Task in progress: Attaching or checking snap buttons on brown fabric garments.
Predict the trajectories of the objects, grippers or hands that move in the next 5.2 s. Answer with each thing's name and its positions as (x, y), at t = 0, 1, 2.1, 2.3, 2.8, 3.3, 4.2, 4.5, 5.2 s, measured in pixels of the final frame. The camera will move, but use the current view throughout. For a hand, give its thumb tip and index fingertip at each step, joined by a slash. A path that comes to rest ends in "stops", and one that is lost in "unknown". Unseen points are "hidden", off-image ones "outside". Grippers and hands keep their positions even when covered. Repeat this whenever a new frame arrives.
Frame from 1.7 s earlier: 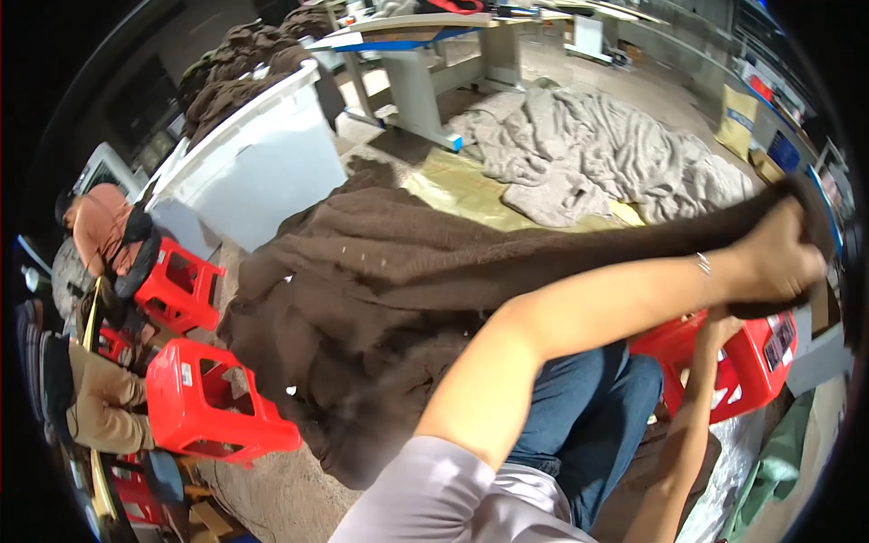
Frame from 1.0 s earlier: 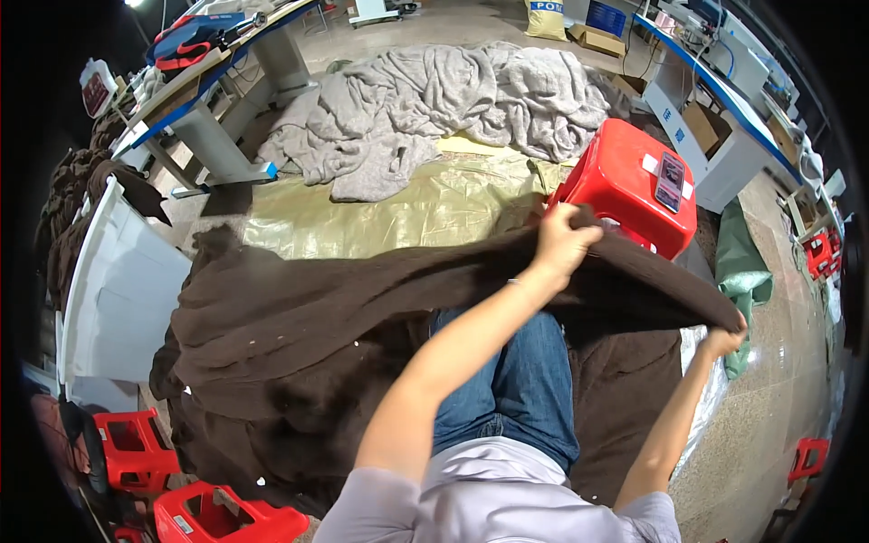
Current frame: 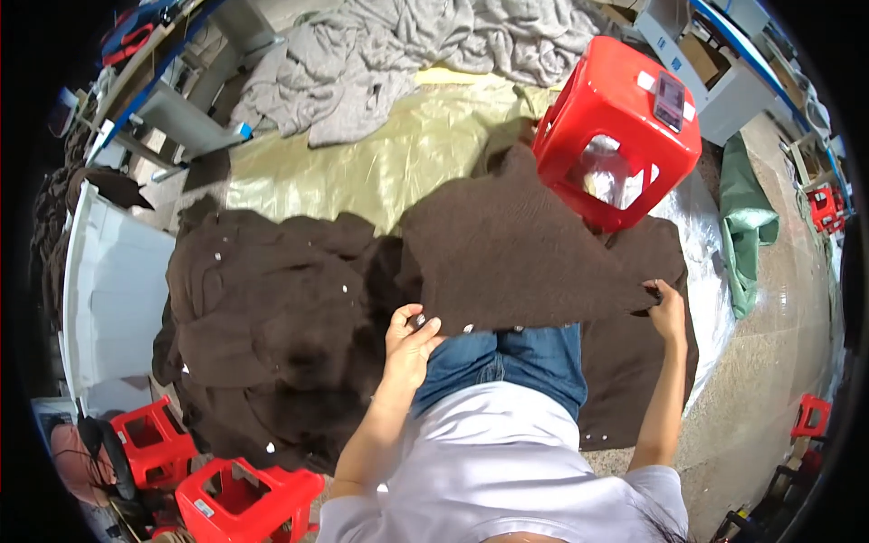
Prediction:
brown knit sweater with buttons: (509, 251) (491, 255) (493, 255) (493, 256) (495, 254) (496, 254) (496, 254) (495, 254) (507, 253)
small black thread snips: (652, 292) (513, 347) (476, 327) (455, 329) (446, 329) (447, 330) (451, 327) (478, 326) (537, 323)
left hand: (433, 318)/(419, 304) (428, 299)/(427, 297) (421, 315)/(423, 316) (424, 324)/(425, 324) (433, 324)/(433, 324) (435, 327)/(435, 325) (433, 326)/(436, 328) (419, 326)/(422, 330) (466, 324)/(462, 311)
right hand: (656, 307)/(647, 282) (507, 344)/(501, 333) (483, 326)/(474, 335) (467, 326)/(460, 353) (456, 329)/(456, 350) (454, 329)/(455, 348) (454, 331)/(463, 329) (458, 330)/(459, 344) (549, 310)/(523, 328)

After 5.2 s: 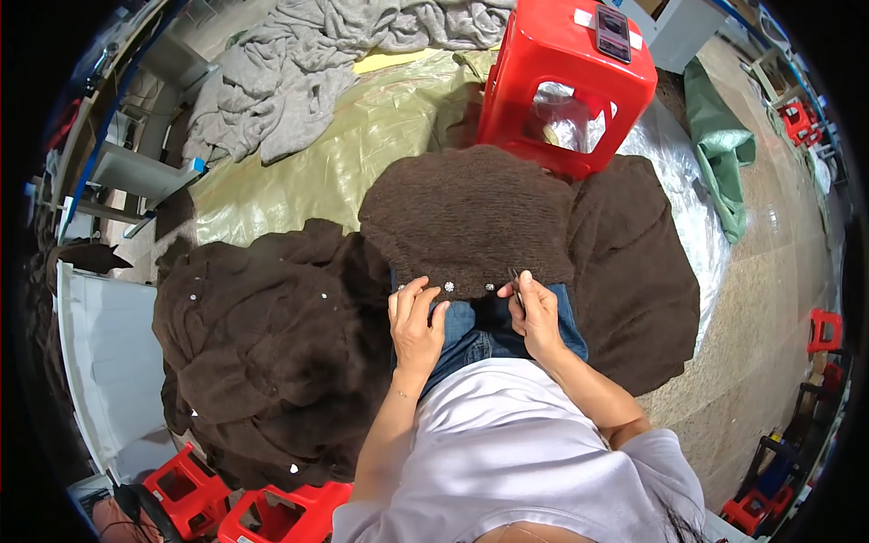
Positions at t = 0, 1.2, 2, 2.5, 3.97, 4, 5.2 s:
brown knit sweater with buttons: (470, 221) (472, 222) (469, 224) (471, 221) (460, 237) stops
small black thread snips: (517, 288) (514, 286) (513, 287) (512, 287) (519, 316) (513, 311) (493, 301)
left hand: (444, 303)/(437, 291) (444, 312)/(442, 312) (440, 325)/(437, 326) (433, 291)/(416, 286) (335, 295)/(341, 291) (337, 291)/(342, 288) (425, 305)/(415, 296)

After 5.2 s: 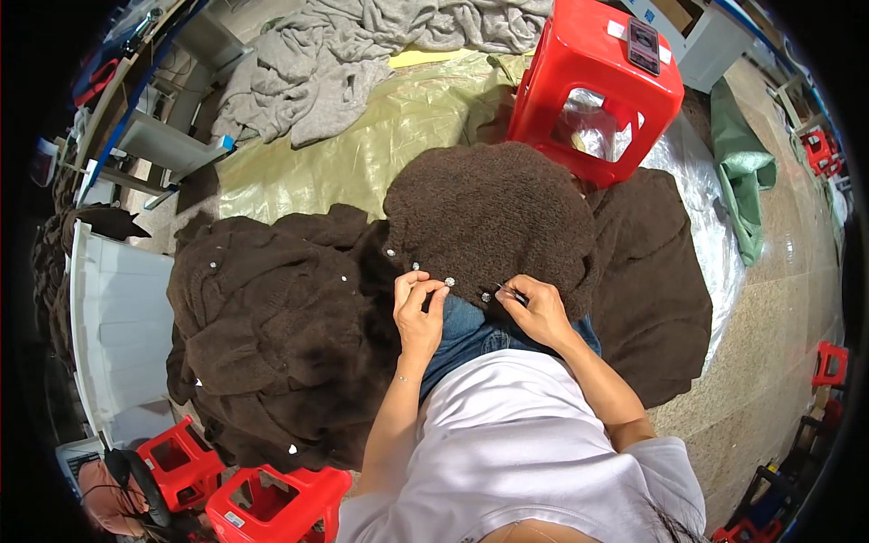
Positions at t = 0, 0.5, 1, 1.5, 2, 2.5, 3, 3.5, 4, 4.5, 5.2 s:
brown knit sweater with buttons: (489, 224) (503, 224) (516, 224) (521, 224) (522, 220) (519, 221) (516, 220) (507, 217) (513, 218) (513, 216) (488, 202)
small black thread snips: (513, 293) (551, 266) (560, 263) (558, 263) (547, 271) (490, 306) (487, 306) (496, 299) (506, 291) (511, 276) (430, 235)
left hand: (447, 292)/(438, 282) (454, 300)/(451, 295) (481, 300)/(488, 292) (487, 301)/(493, 287) (474, 295)/(473, 295) (470, 301)/(472, 299) (476, 306)/(476, 306) (443, 277)/(434, 278) (462, 283)/(458, 288) (466, 285)/(461, 287) (405, 258)/(399, 250)
right hand: (504, 296)/(508, 294) (532, 262)/(527, 269) (543, 259)/(534, 266) (540, 260)/(531, 267) (555, 256)/(529, 272) (498, 301)/(499, 332) (495, 301)/(496, 328) (521, 287)/(513, 316) (489, 292)/(487, 274) (492, 281)/(485, 275) (439, 252)/(440, 218)

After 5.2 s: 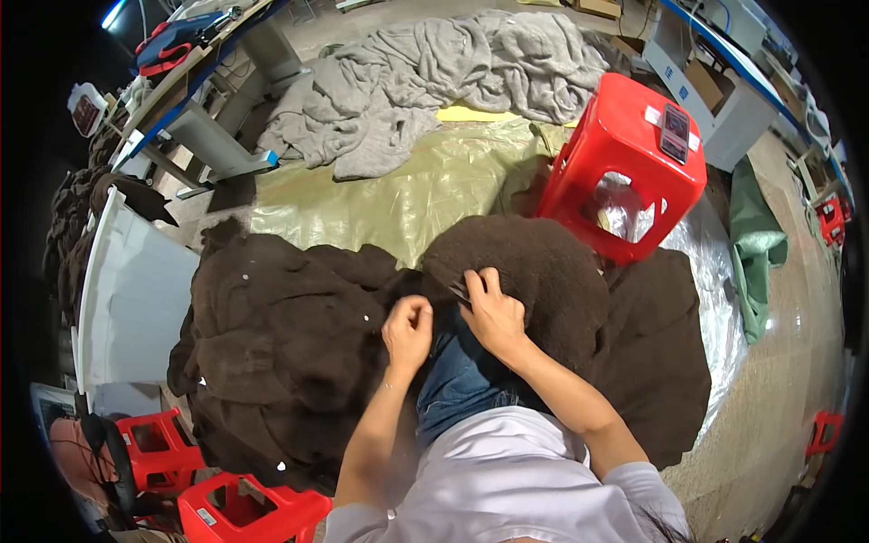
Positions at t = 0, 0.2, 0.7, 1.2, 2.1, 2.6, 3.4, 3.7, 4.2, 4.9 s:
brown knit sweater with buttons: (523, 278) (514, 267) (624, 262) (773, 323) (691, 371) (631, 341) stops
brown knit sweater with buttons: hidden hidden hidden hidden hidden hidden (258, 311) (251, 293) (319, 230) (464, 120)
small black thread snips: (460, 295) (482, 312) hidden (740, 427) (591, 483) (616, 396) (523, 335) (519, 299) hidden hidden
left hand: (433, 311)/(429, 303) (439, 281)/(442, 254) (459, 197)/(473, 176) (815, 206)/(813, 172) (588, 286)/(590, 284) (468, 259)/(468, 242) (231, 296)/(222, 290) (230, 222)/(227, 203) outside outside
right hand: (466, 311)/(472, 281) (488, 320)/(494, 305) (833, 319)/(838, 304) unknown

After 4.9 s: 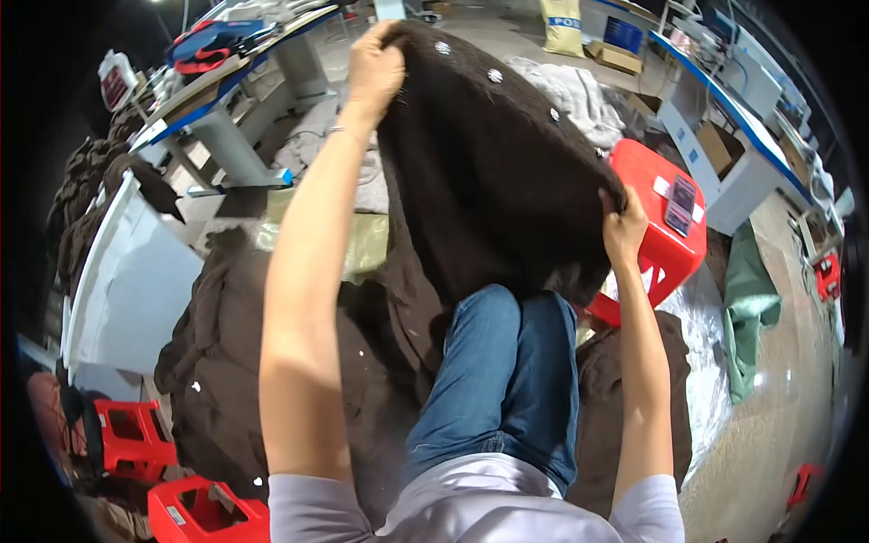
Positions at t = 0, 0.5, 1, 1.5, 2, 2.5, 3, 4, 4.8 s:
brown knit sweater with buttons: (489, 183) (508, 325) (498, 336) (495, 340) (497, 342) (500, 346) (506, 343) stops
small black thread snips: hidden hidden (573, 421) (581, 430) (545, 423) (512, 434) (477, 408) (468, 404) (562, 402)
left hand: (395, 42)/(408, 24) (408, 350)/(429, 337) (431, 365)/(437, 363) (422, 375)/(426, 382) (426, 376)/(426, 383) (468, 401)/(459, 395) (460, 404)/(458, 402) (454, 406)/(452, 405) (500, 413)/(487, 408)
right hand: (600, 197)/(611, 186) (617, 405)/(610, 389) (580, 424)/(579, 401) (581, 420)/(582, 407) (537, 432)/(539, 418) (505, 435)/(506, 428) (490, 408)/(480, 429) (479, 406)/(478, 426) (574, 394)/(550, 407)

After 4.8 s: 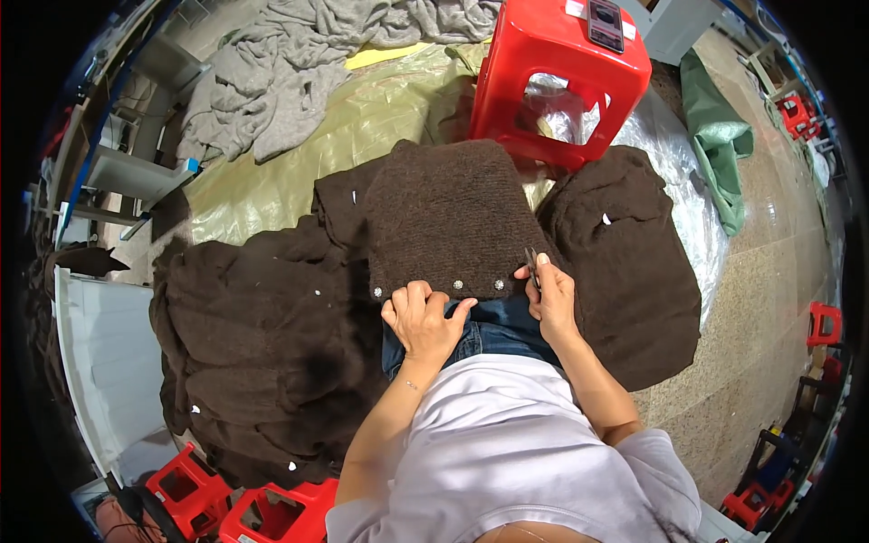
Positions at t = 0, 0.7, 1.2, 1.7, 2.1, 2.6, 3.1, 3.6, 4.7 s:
small black thread snips: (532, 267) (478, 299) (468, 303) (474, 301) (556, 276) (517, 290) (509, 293) (504, 294) (543, 302)
left hand: (467, 303)/(449, 302) (459, 313)/(455, 310) (461, 315)/(454, 312) (459, 315)/(454, 314) (482, 305)/(472, 304) (489, 297)/(489, 295) (491, 299)/(485, 293) (490, 298)/(491, 296) (376, 301)/(385, 306)
right hand: (543, 255)/(521, 278) (492, 297)/(490, 319) (473, 303)/(483, 322) (484, 298)/(489, 322) (566, 262)/(546, 288) (532, 288)/(523, 315) (519, 294)/(516, 321) (514, 295)/(515, 319) (527, 301)/(527, 319)

